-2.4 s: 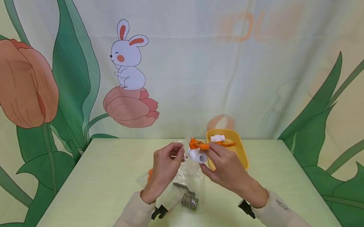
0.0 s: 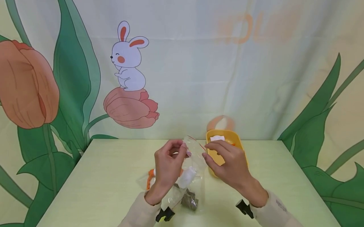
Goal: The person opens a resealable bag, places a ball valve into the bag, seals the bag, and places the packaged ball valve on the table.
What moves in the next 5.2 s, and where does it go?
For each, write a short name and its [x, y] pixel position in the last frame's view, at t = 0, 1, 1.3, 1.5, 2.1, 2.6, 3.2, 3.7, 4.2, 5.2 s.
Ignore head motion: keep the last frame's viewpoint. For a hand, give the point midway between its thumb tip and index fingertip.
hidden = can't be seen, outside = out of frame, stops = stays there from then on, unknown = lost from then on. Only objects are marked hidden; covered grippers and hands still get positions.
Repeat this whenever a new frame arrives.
white ball valve with orange handle: [185, 177] [184, 173] [189, 173] [194, 174] [204, 174] [204, 177] [204, 176] [203, 174] [205, 176] [207, 175]
clear resealable bag with red strip: [189, 165] [187, 161] [190, 160] [192, 160] [194, 161] [195, 163] [195, 164] stops
left hand: [182, 141] [178, 139] [176, 141] [176, 142] [174, 143] [183, 138] [193, 142] [193, 143] stops
right hand: [198, 148] [198, 155] [200, 149] [200, 145] [201, 140] stops

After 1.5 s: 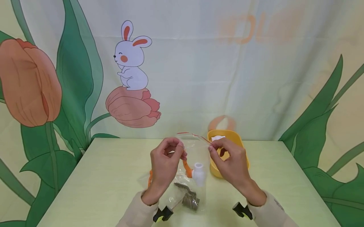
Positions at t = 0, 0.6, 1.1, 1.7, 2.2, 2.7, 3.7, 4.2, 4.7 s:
white ball valve with orange handle: [196, 173] [206, 173] [206, 176] [206, 175] [206, 173] [207, 175] stops
clear resealable bag with red strip: [194, 159] [196, 160] [197, 162] [198, 163] stops
left hand: [179, 141] [177, 142] [186, 137] [196, 141] [195, 143] [194, 143] [193, 144] [191, 145] [188, 146]

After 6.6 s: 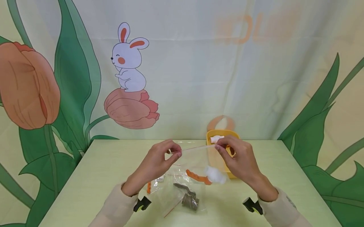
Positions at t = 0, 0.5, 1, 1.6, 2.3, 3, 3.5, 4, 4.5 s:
white ball valve with orange handle: [213, 177] [212, 178] [211, 178] [210, 176] [209, 178] [210, 179] [210, 178] [213, 178] [190, 177]
clear resealable bag with red strip: [200, 165] [200, 165] [199, 165] [199, 164] [197, 166] [197, 166] [199, 166] [200, 165] [190, 166]
left hand: [177, 150] [176, 151] [174, 150] [172, 149] [180, 150] [179, 150] [176, 150] [173, 151] [170, 147]

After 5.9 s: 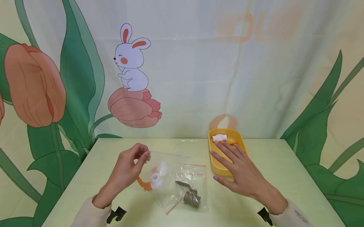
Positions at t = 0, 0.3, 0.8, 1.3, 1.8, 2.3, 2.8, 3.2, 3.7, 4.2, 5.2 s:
white ball valve with orange handle: [154, 182] [154, 186] [140, 186] [140, 184] [139, 179] [138, 174] [134, 173] stops
clear resealable bag with red strip: [161, 171] [159, 173] [144, 175] [143, 167] [141, 160] stops
left hand: [149, 150] [145, 153] [135, 155] [131, 146] [131, 139] [132, 137] [135, 136] [141, 134] [155, 137] [170, 143] [185, 143]

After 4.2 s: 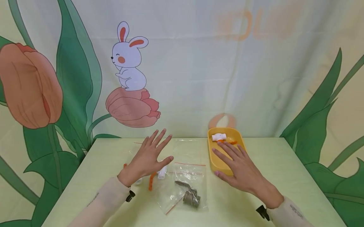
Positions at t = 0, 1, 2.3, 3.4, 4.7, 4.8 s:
clear resealable bag with red strip: [187, 151] [187, 151] [189, 152] [189, 135] [192, 133] [193, 133]
left hand: [169, 143] [185, 143] [185, 152] [182, 130] stops
right hand: [207, 156] [203, 159] [203, 162] [206, 144] [198, 143] [198, 143]

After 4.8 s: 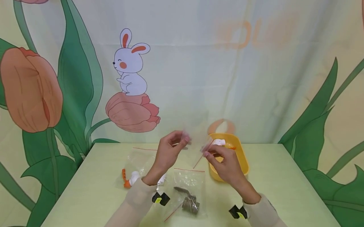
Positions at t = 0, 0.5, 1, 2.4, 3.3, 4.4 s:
clear resealable bag with red strip: [195, 137] [196, 140] [196, 144] [199, 157] [197, 159] [195, 159]
left hand: [184, 135] [185, 134] [191, 143] [194, 150] [189, 147] [181, 150]

